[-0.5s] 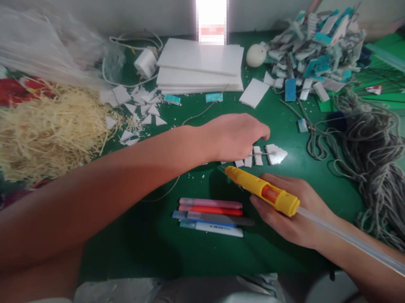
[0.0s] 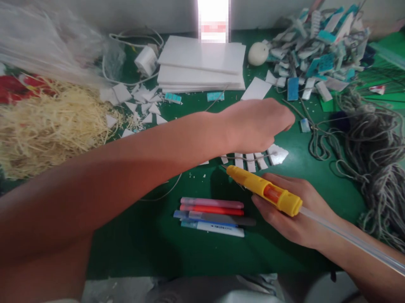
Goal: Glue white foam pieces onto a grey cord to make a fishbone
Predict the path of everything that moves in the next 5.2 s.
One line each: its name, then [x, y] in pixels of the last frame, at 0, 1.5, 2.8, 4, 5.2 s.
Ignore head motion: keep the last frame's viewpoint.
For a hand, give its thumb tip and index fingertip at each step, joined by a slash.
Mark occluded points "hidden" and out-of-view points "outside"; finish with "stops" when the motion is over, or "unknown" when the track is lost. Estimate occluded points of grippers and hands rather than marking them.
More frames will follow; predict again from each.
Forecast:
yellow hot glue gun: [267, 191] [273, 185] [272, 184] [270, 185] [266, 184]
grey cord with white foam ribs: [251, 159] [243, 158] stops
left hand: [260, 129]/[274, 134] [220, 161]/[216, 152] [211, 153]/[206, 162] [217, 163]/[225, 151] [212, 157]/[209, 165]
right hand: [254, 192]/[265, 208] [255, 188]/[265, 200] [252, 187]/[263, 200] [249, 187]/[264, 198] [244, 188]/[263, 201]

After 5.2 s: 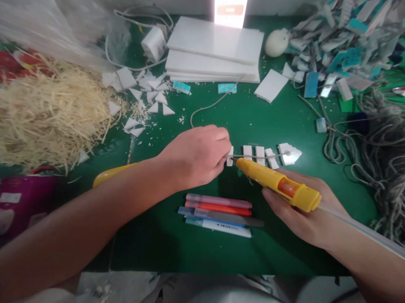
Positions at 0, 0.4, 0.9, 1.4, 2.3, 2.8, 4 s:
left hand: [221, 153]/[217, 161] [220, 154]/[223, 161] [219, 153]/[221, 159] [219, 154]/[220, 160] [216, 149]/[215, 159] [217, 147]/[214, 158] [204, 165]/[205, 158]

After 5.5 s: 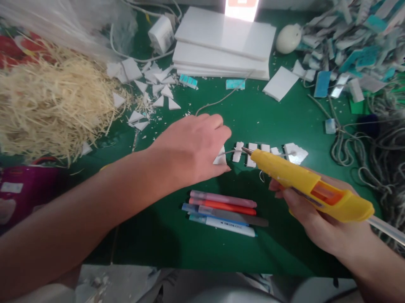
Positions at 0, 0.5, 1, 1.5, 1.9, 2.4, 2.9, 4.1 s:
yellow hot glue gun: [313, 188] [310, 185] [303, 188] [278, 185] [277, 185] [276, 185] [275, 186] [272, 184]
left hand: [220, 162]/[219, 145] [224, 158]/[230, 147] [209, 162]/[216, 146] [210, 161]/[211, 147] [202, 152]/[207, 155] [205, 153]/[210, 157] [206, 148]/[208, 156] [203, 156]/[206, 157]
right hand: [275, 183]/[287, 204] [272, 183]/[283, 201] [268, 186]/[288, 207] [253, 187]/[261, 199] [251, 187]/[259, 199] [251, 187]/[259, 199] [249, 188]/[262, 200] [248, 187]/[263, 200]

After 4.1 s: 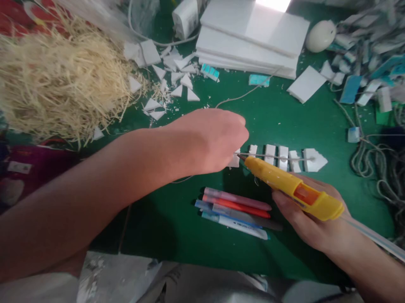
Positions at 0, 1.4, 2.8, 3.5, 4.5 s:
yellow hot glue gun: [296, 189] [302, 190] [301, 188] [291, 185] [330, 196]
left hand: [218, 153]/[221, 154] [220, 152]/[219, 153] [229, 158]/[232, 147] [225, 159]/[231, 148] [224, 163]/[231, 148]
right hand: [271, 190]/[282, 205] [273, 188]/[289, 207] [265, 184]/[289, 206] [264, 186]/[274, 200] [280, 192]/[294, 207]

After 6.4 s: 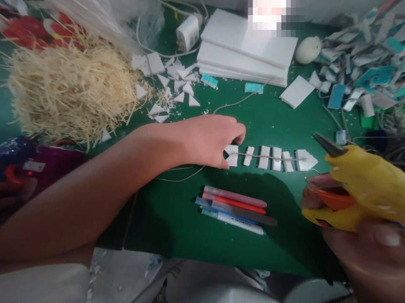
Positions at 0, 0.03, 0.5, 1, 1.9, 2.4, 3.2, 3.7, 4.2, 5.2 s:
yellow hot glue gun: hidden hidden outside [396, 155] [378, 141] [361, 143] [367, 144] stops
notched white foam tail piece: [232, 155] [232, 155] [231, 155] [230, 155] [230, 153] [228, 151] [230, 152] [228, 147] [232, 143] [235, 145]
left hand: [220, 166]/[233, 146] [220, 165]/[233, 146] [222, 163]/[233, 146] [220, 162]/[231, 143] [217, 159]/[228, 145] [214, 156]/[231, 140] [219, 155]/[230, 132] [220, 151]/[234, 135] [222, 147]/[238, 131] [231, 161]/[211, 170]

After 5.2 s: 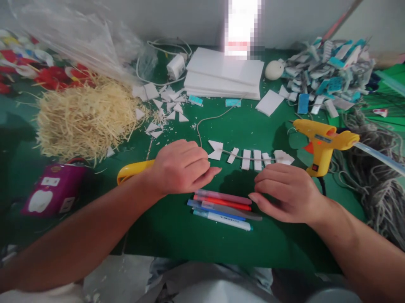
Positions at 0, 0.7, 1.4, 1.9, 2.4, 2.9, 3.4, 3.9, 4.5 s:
grey cord with white foam ribs: [251, 159] [251, 159] [251, 159] [244, 159] [246, 160] [245, 161] [245, 162] [239, 162] [237, 162]
left hand: [212, 164]/[199, 174] [217, 171]/[189, 183] [217, 154]/[223, 137] [216, 155]/[224, 139] [217, 158]/[225, 141] [218, 159]/[225, 141] [218, 158]/[224, 142] [216, 158]/[219, 151] [218, 158]/[220, 151]
right hand: [248, 191]/[258, 201] [248, 188]/[263, 206] [248, 189]/[263, 206] [241, 173]/[235, 160] [235, 163]/[231, 140] [231, 162]/[227, 138] [238, 162]/[225, 142] [233, 161]/[224, 154] [232, 161]/[225, 155]

